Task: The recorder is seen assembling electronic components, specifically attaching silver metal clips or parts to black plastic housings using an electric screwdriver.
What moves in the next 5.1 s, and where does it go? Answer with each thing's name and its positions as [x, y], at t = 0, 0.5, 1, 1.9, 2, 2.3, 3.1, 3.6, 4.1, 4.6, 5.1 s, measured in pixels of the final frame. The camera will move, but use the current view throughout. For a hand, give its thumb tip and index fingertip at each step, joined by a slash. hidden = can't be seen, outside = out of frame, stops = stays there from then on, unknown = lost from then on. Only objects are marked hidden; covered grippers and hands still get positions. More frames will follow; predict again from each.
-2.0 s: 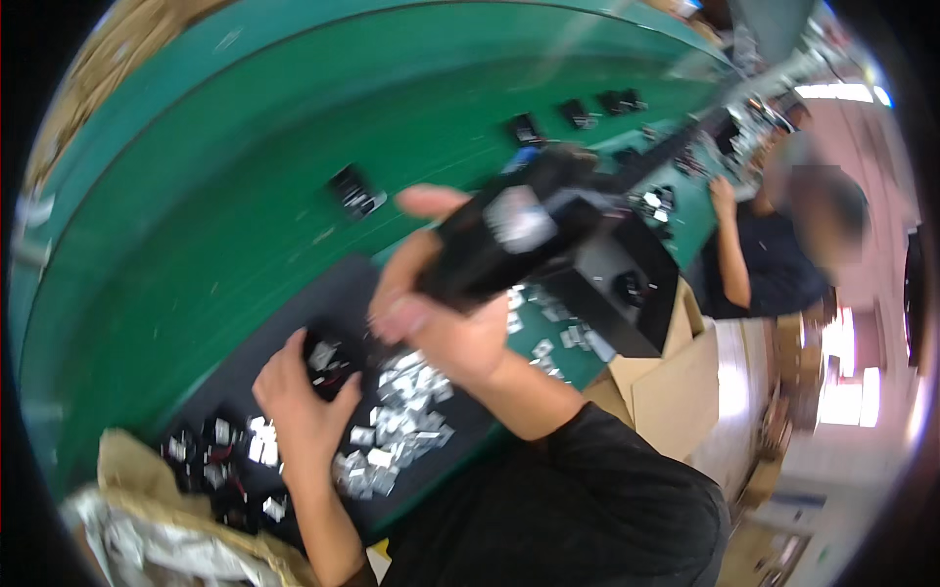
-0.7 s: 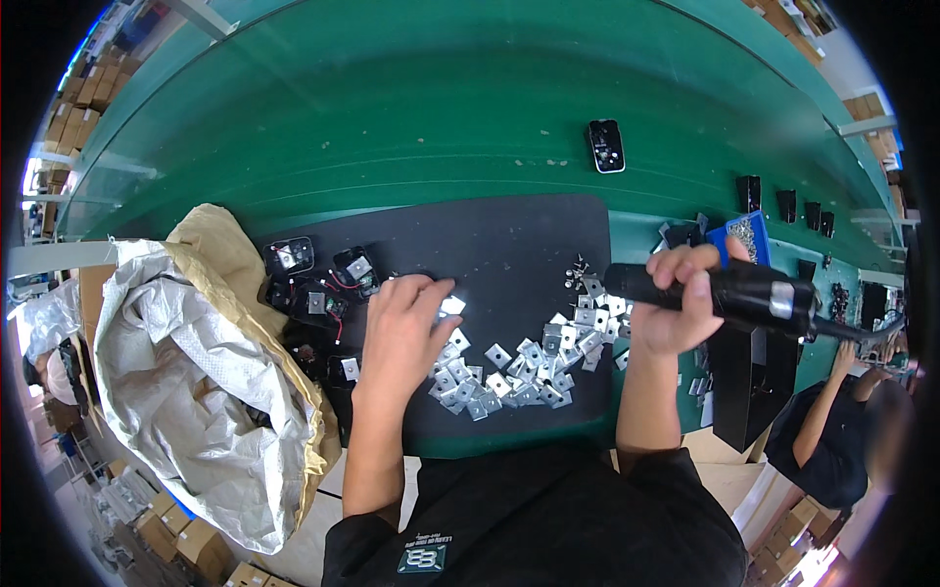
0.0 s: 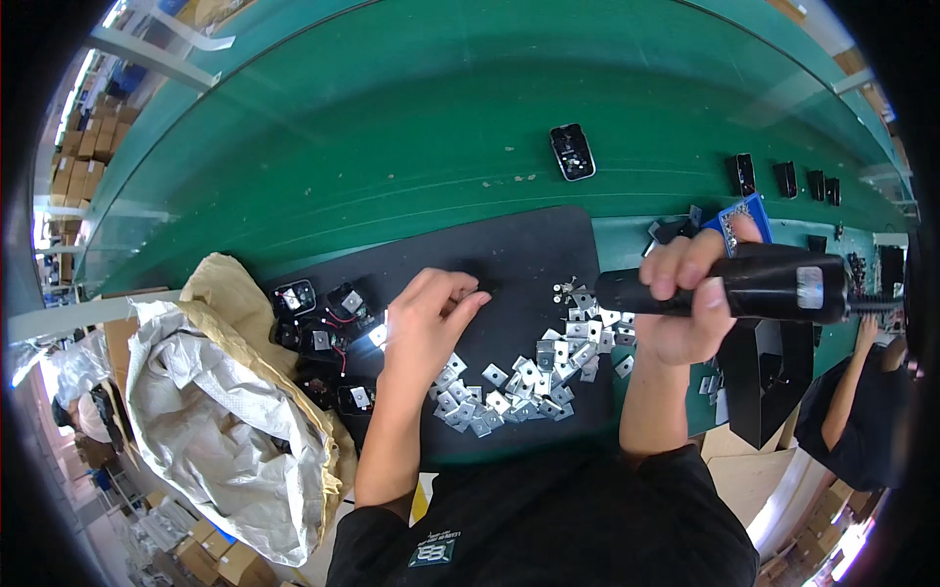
black electric screwdriver: [727, 288] [702, 236] [692, 234] [670, 230] [669, 231] [673, 260] [709, 303] [695, 310] [613, 308] [602, 300] [601, 302]
black plastic housing: [571, 151] [571, 151] [564, 151] [491, 298] [490, 304] [501, 325] hidden hidden [501, 330] stops
square silver metal clip: hidden [536, 189] [549, 157] [517, 270] [516, 275] [504, 315] hidden hidden [503, 317] stops
left hand: [483, 299]/[471, 286] [535, 200]/[523, 195] [546, 152]/[532, 142] [491, 303]/[486, 276] [493, 306]/[487, 280] [505, 326]/[499, 289] [566, 354]/[551, 345] [561, 359]/[543, 333] [518, 360]/[486, 299] [519, 353]/[491, 296] [524, 346]/[494, 288]
right hand: [712, 287]/[739, 207] [655, 230]/[671, 181] unknown

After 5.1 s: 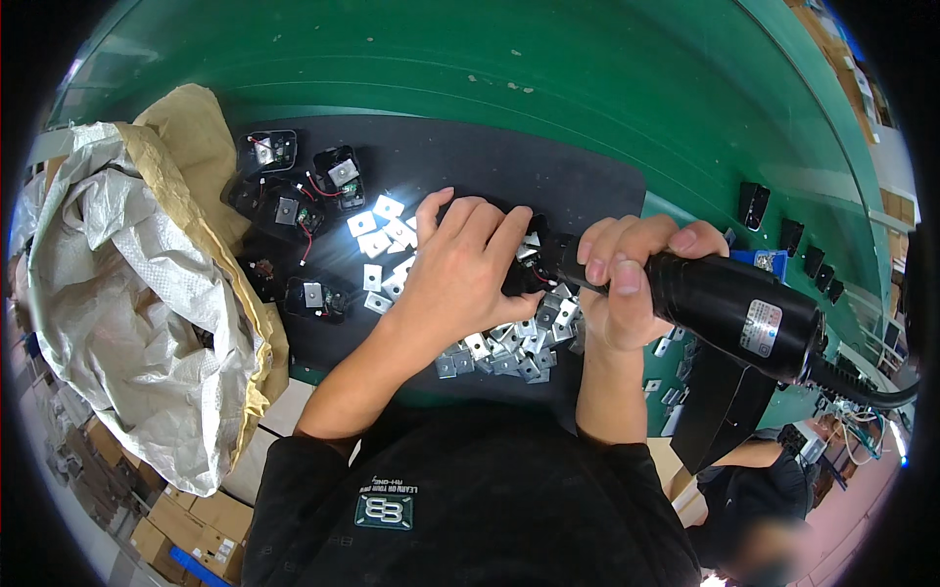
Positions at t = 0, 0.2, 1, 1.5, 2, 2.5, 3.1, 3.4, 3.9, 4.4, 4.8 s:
black electric screwdriver: [690, 291] [704, 293] [797, 432] [776, 287] [742, 244] [752, 250] [757, 257] [771, 285] [766, 267] [783, 291] [716, 290]
black plastic housing: [526, 267] [534, 262] [716, 292] [706, 304] [696, 315] stops
left hand: [530, 291]/[528, 215] [536, 294]/[535, 217] [677, 331]/[706, 288] [502, 521]/[518, 424] outside outside outside outside outside/[302, 578] [450, 239]/[441, 216] [544, 201]/[544, 191]
right hand: [612, 258]/[687, 237] [636, 272]/[716, 222] [807, 483]/[857, 440] [756, 250]/[793, 228] [701, 212]/[746, 191] [708, 215]/[753, 194] [713, 221]/[758, 197] [744, 248]/[780, 215] [760, 248]/[771, 197] [756, 282]/[765, 212] [666, 377]/[707, 256]

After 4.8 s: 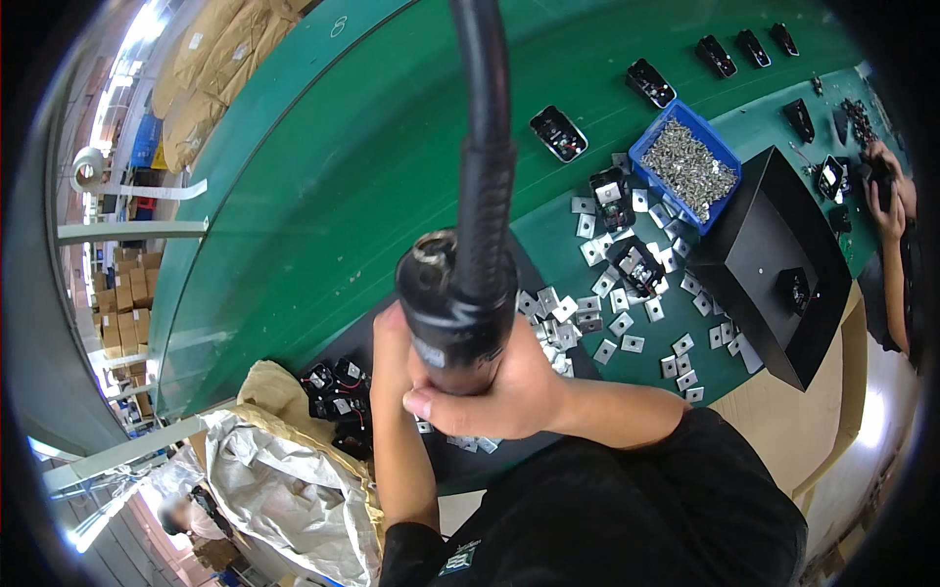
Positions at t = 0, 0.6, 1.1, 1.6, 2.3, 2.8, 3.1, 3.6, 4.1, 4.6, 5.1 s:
black electric screwdriver: [458, 316] [430, 375] [512, 317] [535, 281] [533, 296] [539, 297] [535, 294] [528, 299] [594, 282] [714, 378] [671, 355]
black plastic housing: [558, 134] [558, 134] [529, 146] [427, 311] [446, 320] [431, 333] stops
square silver metal clip: hidden [537, 140] [487, 217] [436, 301] hidden hidden hidden [436, 339] [433, 340] hidden hidden
left hand: [439, 311]/[439, 303] [533, 143]/[524, 137] [523, 144]/[514, 127] [435, 302]/[422, 283] [459, 312]/[427, 310] [442, 327]/[418, 312] [447, 337]/[419, 332] [440, 344]/[424, 342] [435, 350]/[423, 349] [555, 253]/[544, 253] [531, 348]/[525, 343]
right hand: [415, 415]/[395, 326] [422, 460]/[391, 369] [448, 426]/[417, 319] [507, 311]/[500, 178] [508, 318]/[499, 173] [516, 316]/[500, 175] [514, 310]/[499, 171] [516, 311]/[481, 182] [609, 286]/[565, 143] [789, 447]/[804, 209] [733, 407]/[719, 180]

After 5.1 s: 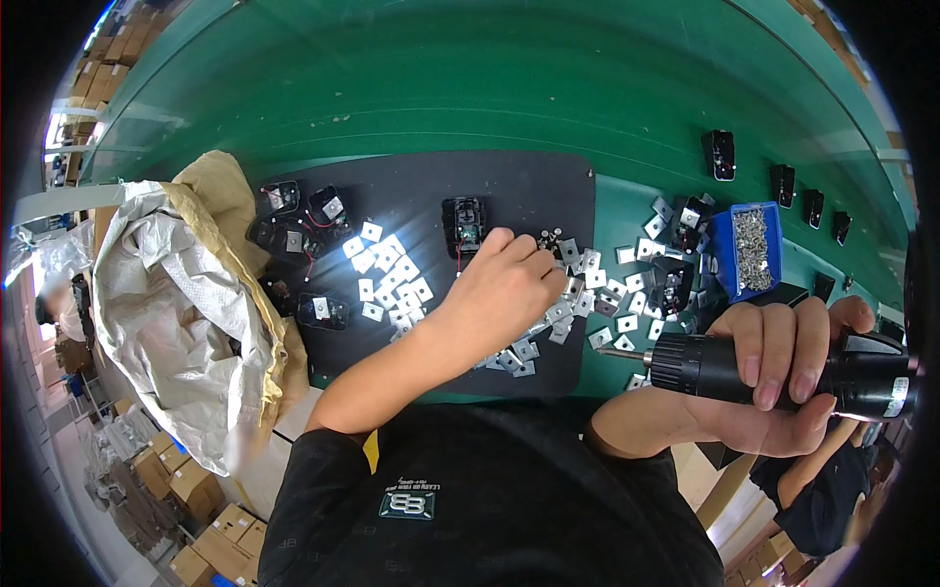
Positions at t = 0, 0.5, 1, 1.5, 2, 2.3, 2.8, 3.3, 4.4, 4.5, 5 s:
black electric screwdriver: [781, 376] [766, 362] [748, 354] [731, 341] [647, 306] [612, 303] [601, 305] [595, 306] [538, 246] [533, 235] [536, 227]
left hand: [543, 295]/[544, 287] [548, 295]/[544, 283] [461, 236]/[449, 225] [468, 233]/[469, 194] [434, 271]/[441, 230] [484, 339]/[484, 290] [490, 342]/[496, 323] [488, 340]/[489, 327] [448, 283]/[431, 196] [459, 282]/[448, 195] [485, 276]/[459, 197]
right hand: [819, 425]/[862, 302] [796, 410]/[840, 275] [776, 405]/[818, 259] [758, 391]/[796, 236] [674, 353]/[717, 204] [644, 349]/[686, 186] [632, 355]/[681, 187] [619, 354]/[666, 196] [524, 248]/[577, 150] [516, 236]/[563, 146] [515, 229]/[588, 146]

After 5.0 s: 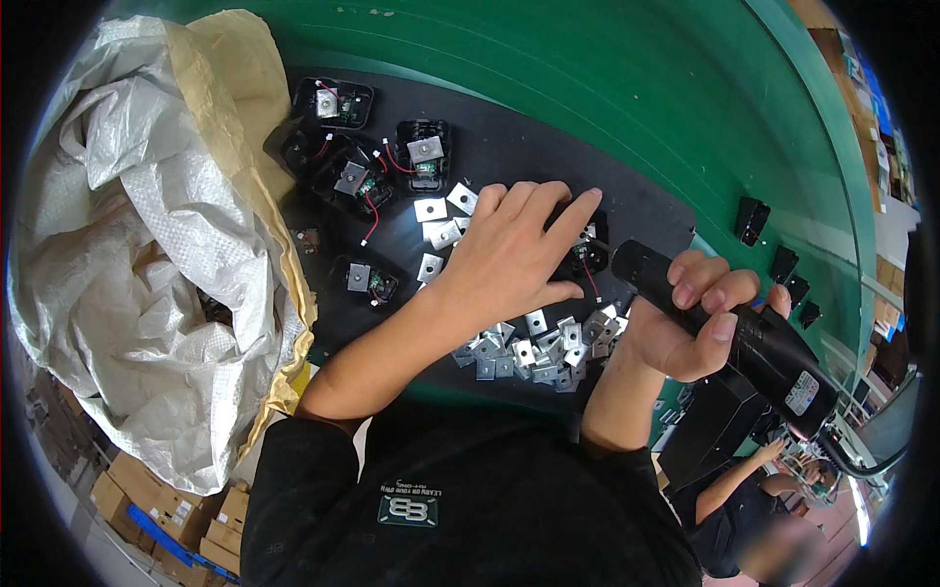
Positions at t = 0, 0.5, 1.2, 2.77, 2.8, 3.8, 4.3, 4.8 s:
black electric screwdriver: [730, 326] [726, 321] [730, 314] [775, 310] [774, 307] [798, 463] [803, 462] [791, 445]
black plastic housing: [587, 244] [585, 244] [582, 242] hidden hidden [722, 283] stops
black plastic housing: [750, 220] [750, 220] [750, 220] [750, 220] [750, 220] [698, 172] [673, 187] [559, 259]
square silver metal clip: [587, 232] hidden hidden hidden hidden [720, 279] stops
square silver metal clip: hidden hidden hidden hidden hidden [721, 184] [699, 192] [644, 221]
left hand: [571, 288]/[590, 203] [575, 283]/[588, 205] [575, 282]/[589, 206] [632, 294]/[643, 285] [633, 293]/[642, 284] [711, 184]/[709, 167] [684, 189]/[686, 160] [570, 254]/[577, 223]
right hand: [725, 327]/[790, 287] [719, 321]/[777, 285] [697, 331]/[775, 274] [780, 282]/[797, 279] [778, 279]/[796, 277] [793, 503]/[820, 463] [801, 496]/[830, 452] [796, 492]/[833, 430]

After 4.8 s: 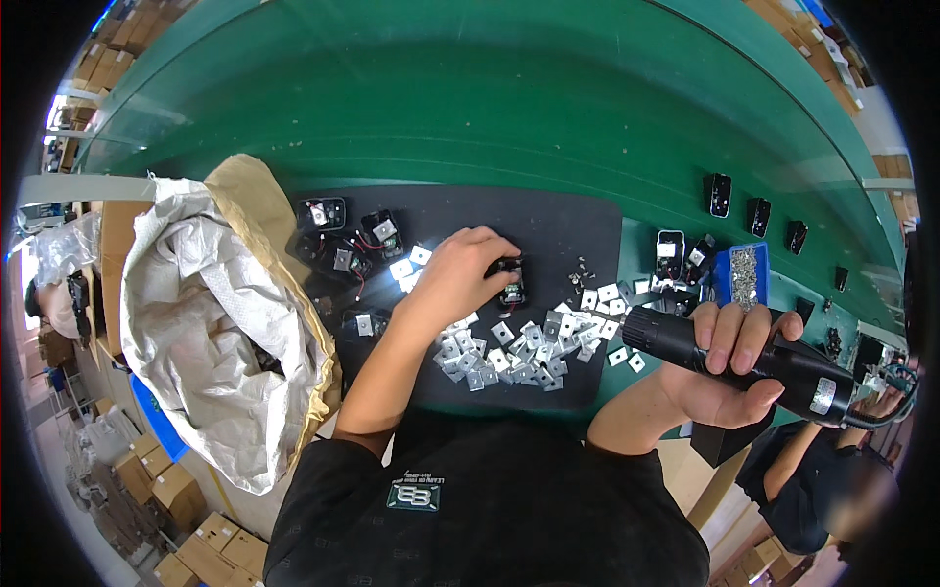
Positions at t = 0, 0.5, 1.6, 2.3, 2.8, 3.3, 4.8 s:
black electric screwdriver: [739, 360] [698, 369] [661, 384] [663, 360] [673, 358] [666, 360] [657, 356]
square silver metal clip: [563, 228] [516, 275] stops
left hand: [512, 273]/[512, 249] [542, 337]/[548, 304] [530, 353]/[524, 329] [523, 349]/[513, 329] [529, 345]/[524, 324] [528, 340]/[522, 316] [532, 336]/[529, 311]
right hand: [772, 407]/[791, 326] [743, 439]/[773, 331] [698, 477]/[743, 370] [720, 427]/[739, 323] [719, 426]/[744, 324] [705, 435]/[735, 331] [684, 436]/[722, 339]

